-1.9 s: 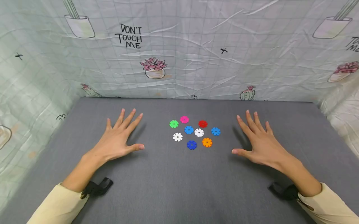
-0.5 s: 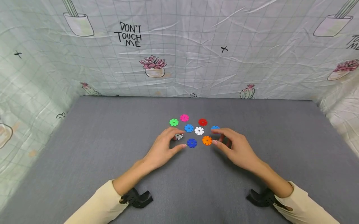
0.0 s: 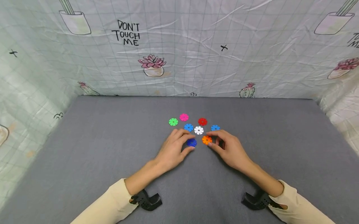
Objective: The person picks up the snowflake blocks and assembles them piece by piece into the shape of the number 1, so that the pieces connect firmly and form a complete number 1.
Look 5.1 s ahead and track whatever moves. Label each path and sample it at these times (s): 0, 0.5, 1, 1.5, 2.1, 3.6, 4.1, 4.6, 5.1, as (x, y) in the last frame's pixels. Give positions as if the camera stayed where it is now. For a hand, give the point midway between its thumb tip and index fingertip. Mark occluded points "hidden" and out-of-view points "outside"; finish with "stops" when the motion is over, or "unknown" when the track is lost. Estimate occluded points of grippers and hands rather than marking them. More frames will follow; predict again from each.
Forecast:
orange snowflake block: (207, 140) (207, 140) (206, 141) (208, 142) (206, 141) (205, 144) (205, 145) (204, 148) (202, 147)
left hand: (194, 143) (193, 144) (193, 147) (193, 147) (190, 140) (193, 147) (193, 148) (195, 151) (194, 147)
right hand: (206, 141) (205, 141) (205, 141) (206, 142) (204, 141) (205, 145) (204, 146) (204, 149) (203, 146)

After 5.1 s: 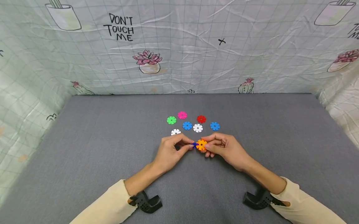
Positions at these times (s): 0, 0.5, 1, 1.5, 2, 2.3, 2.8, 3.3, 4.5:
light blue snowflake block: (215, 126) (215, 126) (215, 126) (215, 126) (215, 126) (215, 126) (216, 126) (216, 127) (206, 144)
left hand: (193, 146) (196, 149) (196, 153) (196, 153) (195, 153) (195, 152) (195, 151) stops
right hand: (202, 144) (202, 144) (201, 148) (205, 142) (215, 125) (214, 125) (214, 125) (216, 125) (206, 144)

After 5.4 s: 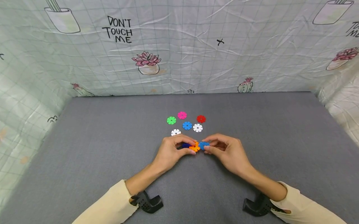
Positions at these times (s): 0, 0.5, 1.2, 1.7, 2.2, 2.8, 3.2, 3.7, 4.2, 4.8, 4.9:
light blue snowflake block: (204, 146) (203, 148) (203, 147) (202, 146) (200, 150) (199, 150) (199, 152) (200, 152) (199, 151) stops
white snowflake block: (197, 128) (197, 128) (197, 128) (197, 128) (197, 128) (197, 128) (197, 128) (197, 128) (199, 129) (203, 133) (204, 134)
right hand: (203, 146) (202, 149) (201, 149) (204, 148) (201, 151) (201, 151) (207, 138) (199, 129) (197, 127) (200, 132) (201, 133)

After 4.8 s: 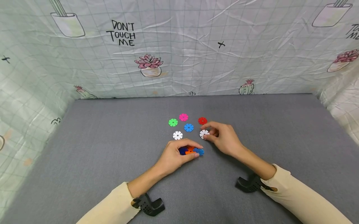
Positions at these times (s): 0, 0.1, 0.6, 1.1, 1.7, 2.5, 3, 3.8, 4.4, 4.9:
white snowflake block: (205, 134) (205, 135) (209, 143) (206, 147) (206, 149) (204, 151) (204, 150) (202, 148) (200, 151) (200, 153)
right hand: (201, 133) (202, 134) (206, 141) (203, 146) (203, 149) (202, 152) (202, 151) (204, 145) (203, 149) (202, 151)

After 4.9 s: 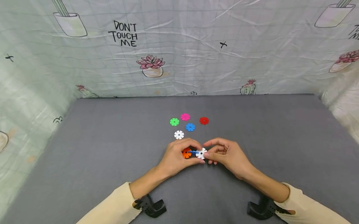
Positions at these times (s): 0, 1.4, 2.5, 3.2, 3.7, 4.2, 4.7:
red snowflake block: (204, 121) (204, 121) (202, 122) (207, 125) (212, 139) (212, 149) (209, 150)
right hand: (203, 151) (212, 123) (203, 119) (206, 124) (212, 139) (211, 149) (209, 152)

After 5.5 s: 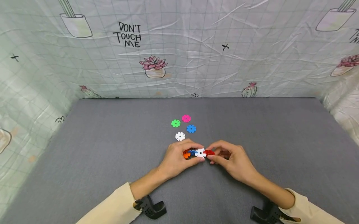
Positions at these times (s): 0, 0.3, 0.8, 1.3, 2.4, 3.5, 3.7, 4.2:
right hand: (208, 155) (209, 154) (212, 153) (210, 156) (209, 157) (189, 134) (184, 135) (178, 138)

